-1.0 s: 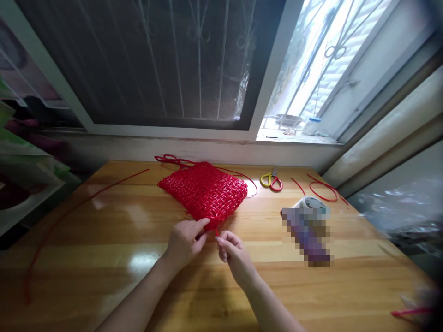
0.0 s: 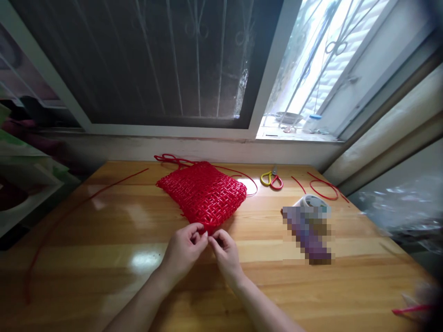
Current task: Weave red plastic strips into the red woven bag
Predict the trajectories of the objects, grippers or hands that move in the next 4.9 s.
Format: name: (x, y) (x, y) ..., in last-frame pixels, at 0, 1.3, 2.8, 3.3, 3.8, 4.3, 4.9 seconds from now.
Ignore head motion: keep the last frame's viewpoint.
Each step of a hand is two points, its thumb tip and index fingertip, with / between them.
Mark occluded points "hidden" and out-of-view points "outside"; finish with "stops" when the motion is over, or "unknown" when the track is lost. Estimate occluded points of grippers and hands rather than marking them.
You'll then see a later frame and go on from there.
red woven bag: (204, 194) (202, 195) (199, 199) (200, 199) (199, 199) stops
left hand: (207, 234)/(206, 235) (208, 250)/(210, 239) (202, 249)/(201, 241) (201, 251)/(203, 244) (196, 242)/(194, 247) (181, 232)/(181, 234) (186, 231)/(187, 236)
right hand: (209, 237)/(212, 245) (213, 233)/(209, 235) (203, 244)/(210, 248) (206, 248)/(213, 250) (202, 246)/(211, 249) (201, 249)/(207, 248) (193, 244)/(195, 244)

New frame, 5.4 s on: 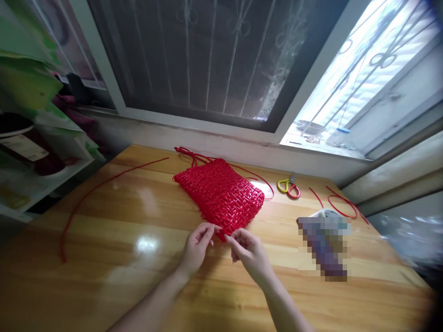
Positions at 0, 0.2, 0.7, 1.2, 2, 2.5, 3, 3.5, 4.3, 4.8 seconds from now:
red woven bag: (220, 196) (220, 196) (221, 194) (221, 192) (221, 191) (221, 191) (220, 191) (220, 191) (219, 191) (210, 200)
left hand: (216, 229)/(221, 230) (217, 238)/(221, 230) (223, 236)/(220, 227) (230, 229)/(239, 207) (234, 228)/(238, 206) (233, 225)/(238, 206) (230, 222)/(237, 204) (229, 222)/(237, 204) (226, 223)/(233, 205) (184, 224)/(196, 209)
right hand: (227, 235)/(230, 244) (236, 230)/(235, 236) (232, 239)/(231, 248) (240, 238)/(250, 252) (236, 234)/(244, 245) (237, 231)/(249, 233) (238, 230)/(248, 229) (240, 230)/(247, 233) (244, 229)/(248, 233) (259, 216)/(257, 214)

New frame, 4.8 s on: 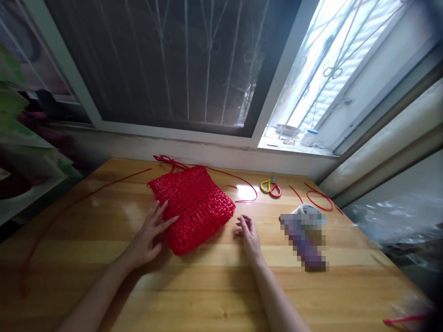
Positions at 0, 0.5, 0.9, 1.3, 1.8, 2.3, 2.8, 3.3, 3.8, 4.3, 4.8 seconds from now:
red woven bag: (192, 207) (190, 208) (189, 216) (205, 210) (203, 214) (205, 212) (205, 213) (204, 210) (205, 206) stops
red plastic strip: hidden hidden hidden hidden (155, 202) (153, 224) (151, 268) (160, 241) (163, 225) stops
left hand: (165, 236)/(177, 218) (172, 219)/(159, 201) (160, 219)/(160, 199) (178, 222)/(180, 206) (215, 244)/(216, 232) (167, 226)/(169, 219) (188, 236)/(187, 230) (187, 236)/(181, 233) (201, 254)/(204, 236) (201, 248)/(205, 234) (202, 245)/(206, 237)
right hand: (241, 219)/(240, 217) (225, 235)/(228, 223) (230, 226)/(228, 217) (241, 222)/(237, 203) (204, 246)/(204, 217) (218, 236)/(211, 222) (215, 239)/(211, 221) (200, 255)/(200, 229) (209, 248)/(205, 237) (208, 250)/(216, 225) (218, 244)/(216, 225)

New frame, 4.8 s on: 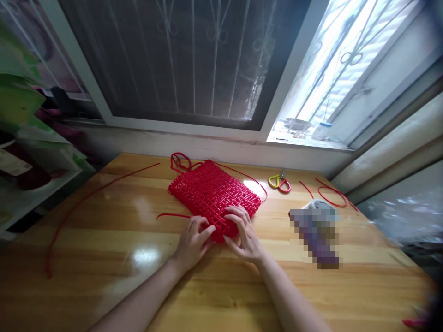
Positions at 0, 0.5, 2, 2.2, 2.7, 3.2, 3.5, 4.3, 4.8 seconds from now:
red plastic strip: (175, 215) (175, 215) (195, 217) (195, 215) (202, 213) (201, 216) (207, 219) (204, 217) (190, 207)
left hand: (211, 237)/(215, 229) (211, 238)/(215, 228) (189, 223)/(190, 220) (192, 222)/(191, 222) (208, 221)/(203, 220) (203, 227)/(200, 224) (209, 231)/(208, 227) (202, 232)/(198, 211) (196, 214)/(197, 212)

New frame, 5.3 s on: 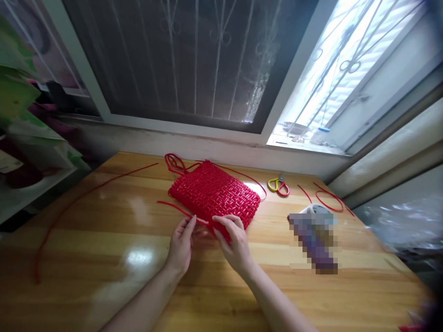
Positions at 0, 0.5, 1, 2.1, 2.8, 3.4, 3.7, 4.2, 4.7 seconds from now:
red plastic strip: (184, 212) (218, 248) (221, 244) (220, 227) (221, 242) (220, 229) (217, 228) (217, 234) (223, 245)
left hand: (196, 218)/(199, 220) (222, 243)/(221, 254) (210, 232)/(214, 224) (213, 233)/(214, 222) (211, 230)/(217, 223) (212, 230)/(216, 223) (216, 228)/(217, 224) (212, 230)/(216, 223) (211, 230)/(217, 224)
right hand: (219, 230)/(214, 219) (221, 232)/(211, 224) (229, 227)/(220, 220) (222, 217)/(217, 221) (226, 229)/(219, 232) (226, 219)/(220, 226) (223, 219)/(217, 221) (225, 224)/(218, 226) (227, 231)/(221, 236)

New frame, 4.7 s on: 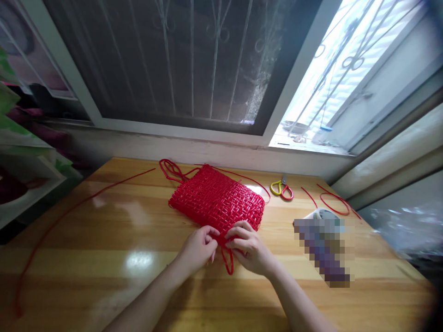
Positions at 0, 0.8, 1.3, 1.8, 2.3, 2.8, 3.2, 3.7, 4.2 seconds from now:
red plastic strip: (228, 262) (220, 247) (210, 247) (216, 245) (213, 233) (214, 237) (203, 224) (193, 218) (201, 224)
left hand: (215, 244)/(220, 237) (219, 230)/(217, 228) (215, 229)/(215, 231) (212, 235)/(214, 233) (202, 224)/(202, 225) (212, 229)/(209, 230) (193, 215)/(192, 217) (174, 205)/(172, 210) (196, 218)/(190, 211)
right hand: (232, 245)/(226, 251) (227, 237)/(223, 234) (223, 242)/(221, 241) (225, 244)/(221, 237) (224, 244)/(221, 241) (222, 244)/(218, 240) (219, 246)/(221, 246) (221, 241)/(219, 236) (226, 239)/(225, 229)

